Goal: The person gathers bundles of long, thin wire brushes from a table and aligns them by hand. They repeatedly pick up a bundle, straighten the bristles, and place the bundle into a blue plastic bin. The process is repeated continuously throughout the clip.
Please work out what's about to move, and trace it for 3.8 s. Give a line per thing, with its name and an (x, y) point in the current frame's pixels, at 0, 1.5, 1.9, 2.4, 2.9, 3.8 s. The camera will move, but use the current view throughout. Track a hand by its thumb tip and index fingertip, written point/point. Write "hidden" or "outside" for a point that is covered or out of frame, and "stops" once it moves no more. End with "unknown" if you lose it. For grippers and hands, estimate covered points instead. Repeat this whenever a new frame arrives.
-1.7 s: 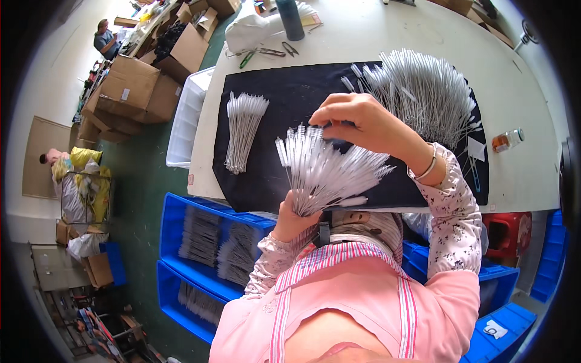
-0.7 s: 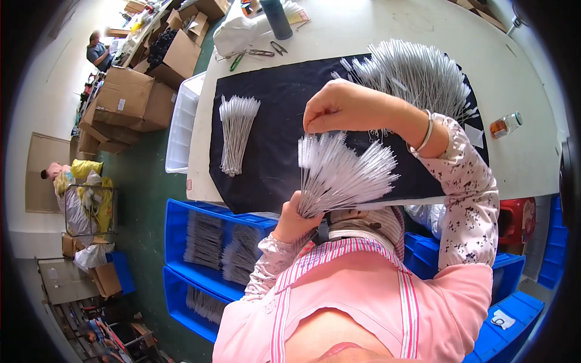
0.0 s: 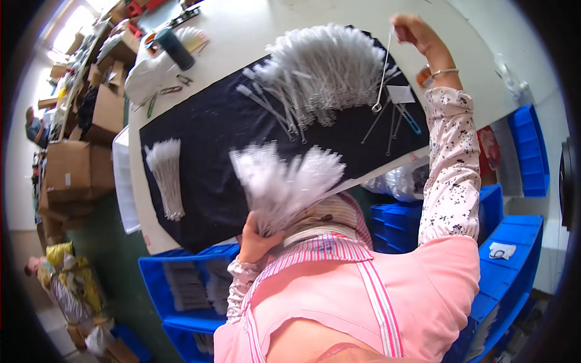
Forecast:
large bundle of white wire brushes: (281, 189) (207, 180) (205, 186) (200, 182) (199, 187) (205, 181)
single white wire brush: (384, 68) (382, 119) stops
left hand: (284, 233)/(270, 213) (261, 208)/(252, 196) (257, 202)/(245, 190) (249, 201)/(237, 190) (248, 204)/(233, 195) (251, 203)/(240, 196)
right hand: (393, 19)/(396, 28) (218, 198)/(216, 173) (230, 165)/(224, 163) (217, 178)/(214, 168) (219, 175)/(216, 174) (220, 173)/(219, 171)

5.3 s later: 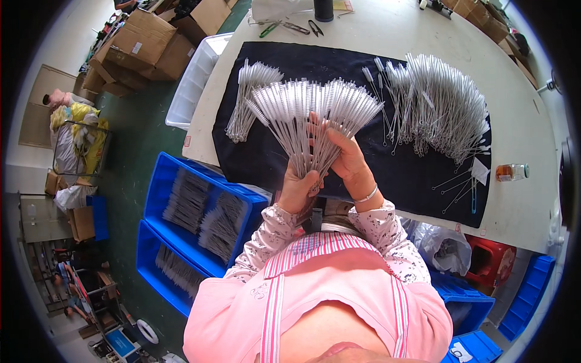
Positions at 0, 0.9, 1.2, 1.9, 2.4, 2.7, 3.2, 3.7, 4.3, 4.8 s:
large bundle of white wire brushes: (313, 125) (317, 125) (321, 124) (335, 127) (334, 129) (336, 137) (341, 141) (329, 144) (327, 138) (293, 120)
small bundle of white wire brushes: (248, 98) (248, 98) (248, 98) (248, 98) (248, 98) (248, 98) (255, 90) (255, 84) (207, 104) (262, 136)
left hand: (317, 170)/(311, 154) (298, 158)/(312, 159) (303, 161)/(312, 158) (312, 160)/(318, 156) (334, 176)/(331, 165) (342, 195)/(343, 191) (284, 102)/(243, 90) (255, 97)/(244, 91) (221, 104)/(219, 99) (289, 144)/(288, 130)
right hand: (329, 129)/(319, 119) (342, 122)/(325, 121) (348, 122)/(330, 115) (355, 122)/(332, 118) (357, 126)/(325, 122) (347, 150)/(313, 137) (335, 150)/(326, 132) (322, 153)/(316, 138) (319, 129)/(314, 131) (285, 123)/(288, 124)

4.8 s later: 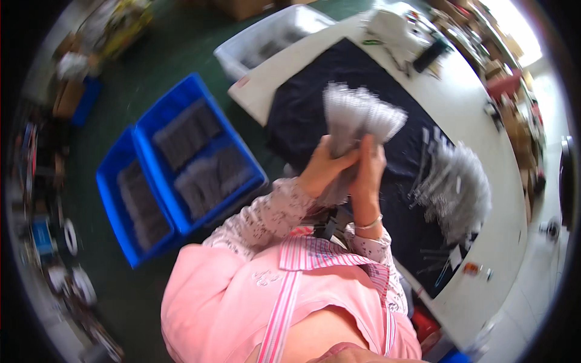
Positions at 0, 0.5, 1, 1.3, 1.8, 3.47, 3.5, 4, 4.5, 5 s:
large bundle of white wire brushes: (374, 138) (351, 131) (209, 152) (215, 160) (216, 165) hidden hidden hidden hidden hidden
small bundle of white wire brushes: (343, 132) (326, 130) (200, 156) (210, 161) (212, 166) hidden hidden hidden hidden hidden
left hand: (361, 155)/(362, 141) (357, 167)/(341, 124) (221, 164)/(225, 158) (223, 168)/(222, 169) (224, 175)/(211, 177) (206, 78)/(195, 77) (215, 68)/(205, 64) (407, 125)/(406, 115) (448, 194)/(441, 188) (464, 200)/(461, 193)
right hand: (368, 136)/(362, 136) (403, 166)/(360, 124) (267, 186)/(263, 171) (281, 193)/(280, 186) (287, 188)/(286, 181) outside outside (463, 331)/(446, 308) (469, 236)/(452, 248) (466, 223)/(460, 231)

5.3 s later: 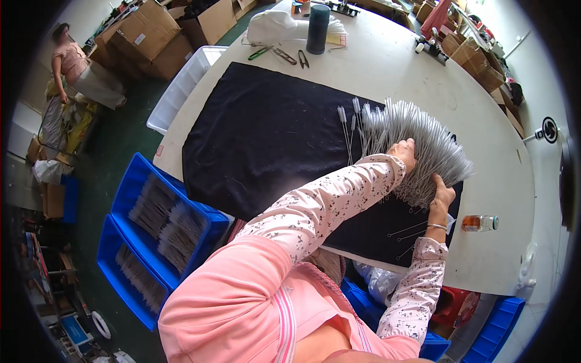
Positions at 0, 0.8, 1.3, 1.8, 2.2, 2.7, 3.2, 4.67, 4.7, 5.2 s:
thick bundle of white wire brushes: (427, 162) (427, 145) (397, 135) (406, 138) (352, 141) (282, 143) (257, 145) (210, 74) (211, 73) (215, 61)
left hand: (415, 161)/(409, 152) (437, 165)/(415, 145) (407, 140)/(409, 135) (413, 146)/(408, 132) (362, 135)/(364, 135) (295, 147)/(302, 131) (279, 157)/(261, 147) (228, 74)/(233, 64) (228, 71)/(235, 61) (227, 67)/(232, 60)
right hand: (434, 173)/(439, 175) (420, 162)/(431, 161) (414, 149)/(421, 140) (422, 157)/(414, 150) (394, 158)/(397, 149) (329, 167)/(335, 151) (273, 198)/(280, 182) (196, 60)/(202, 57) (196, 57)/(203, 55) (202, 56)/(210, 49)

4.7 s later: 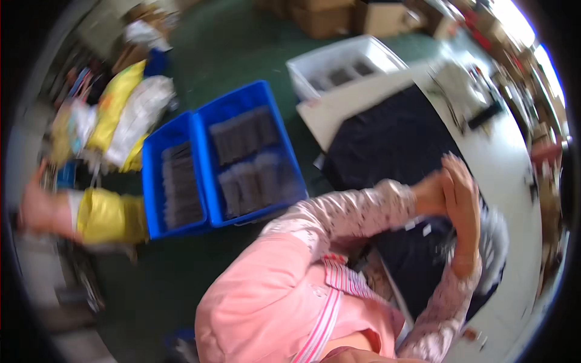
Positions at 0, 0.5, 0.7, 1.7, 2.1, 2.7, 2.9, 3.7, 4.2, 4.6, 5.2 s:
thick bundle of white wire brushes: (442, 201) (457, 195) (471, 207) (454, 229) (452, 217) (454, 214) (454, 212) (453, 216) (455, 223) (452, 222) (448, 223)
left hand: (454, 209)/(464, 196) (459, 209)/(465, 200) (474, 224)/(478, 216) (420, 270)/(431, 250) (420, 260)/(432, 244) (421, 257)/(432, 244) (423, 253)/(433, 236) (424, 252)/(433, 233) (424, 253)/(433, 229) (425, 252)/(431, 232) (419, 252)/(427, 231)
right hand: (447, 175)/(447, 163) (456, 184)/(461, 169) (495, 223)/(489, 211) (437, 249)/(447, 229) (461, 242)/(459, 227) (461, 234)/(460, 230) (461, 234)/(460, 232) (456, 239)/(457, 233) (458, 243)/(459, 238) (453, 242)/(455, 236) (456, 246)/(454, 226)

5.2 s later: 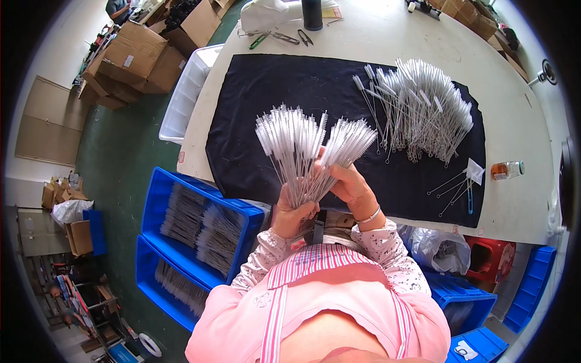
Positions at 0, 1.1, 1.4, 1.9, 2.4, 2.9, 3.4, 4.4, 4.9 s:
thick bundle of white wire brushes: (307, 156) (302, 176) (305, 182) (309, 193) (284, 183) (269, 176) (291, 160) (290, 151) (281, 152)
single white wire brush: (318, 145) (322, 153) (327, 159) (375, 183) (352, 174) (419, 121) (465, 196) (457, 198) (457, 198)
left hand: (313, 204)/(303, 180) (305, 221)/(292, 193) (304, 225)/(292, 196) (301, 233)/(299, 200) (291, 235)/(282, 202) (285, 235)/(284, 196) (295, 220)/(287, 178) (295, 198)/(284, 177) (293, 202)/(274, 175)
right hand: (330, 165)/(318, 150) (373, 139)/(367, 135) (377, 155)/(371, 152) (376, 156)/(375, 155) (336, 141)/(330, 137) (373, 83)/(370, 87) (490, 170)/(487, 177) (295, 176)/(295, 163) (332, 133)/(322, 127)

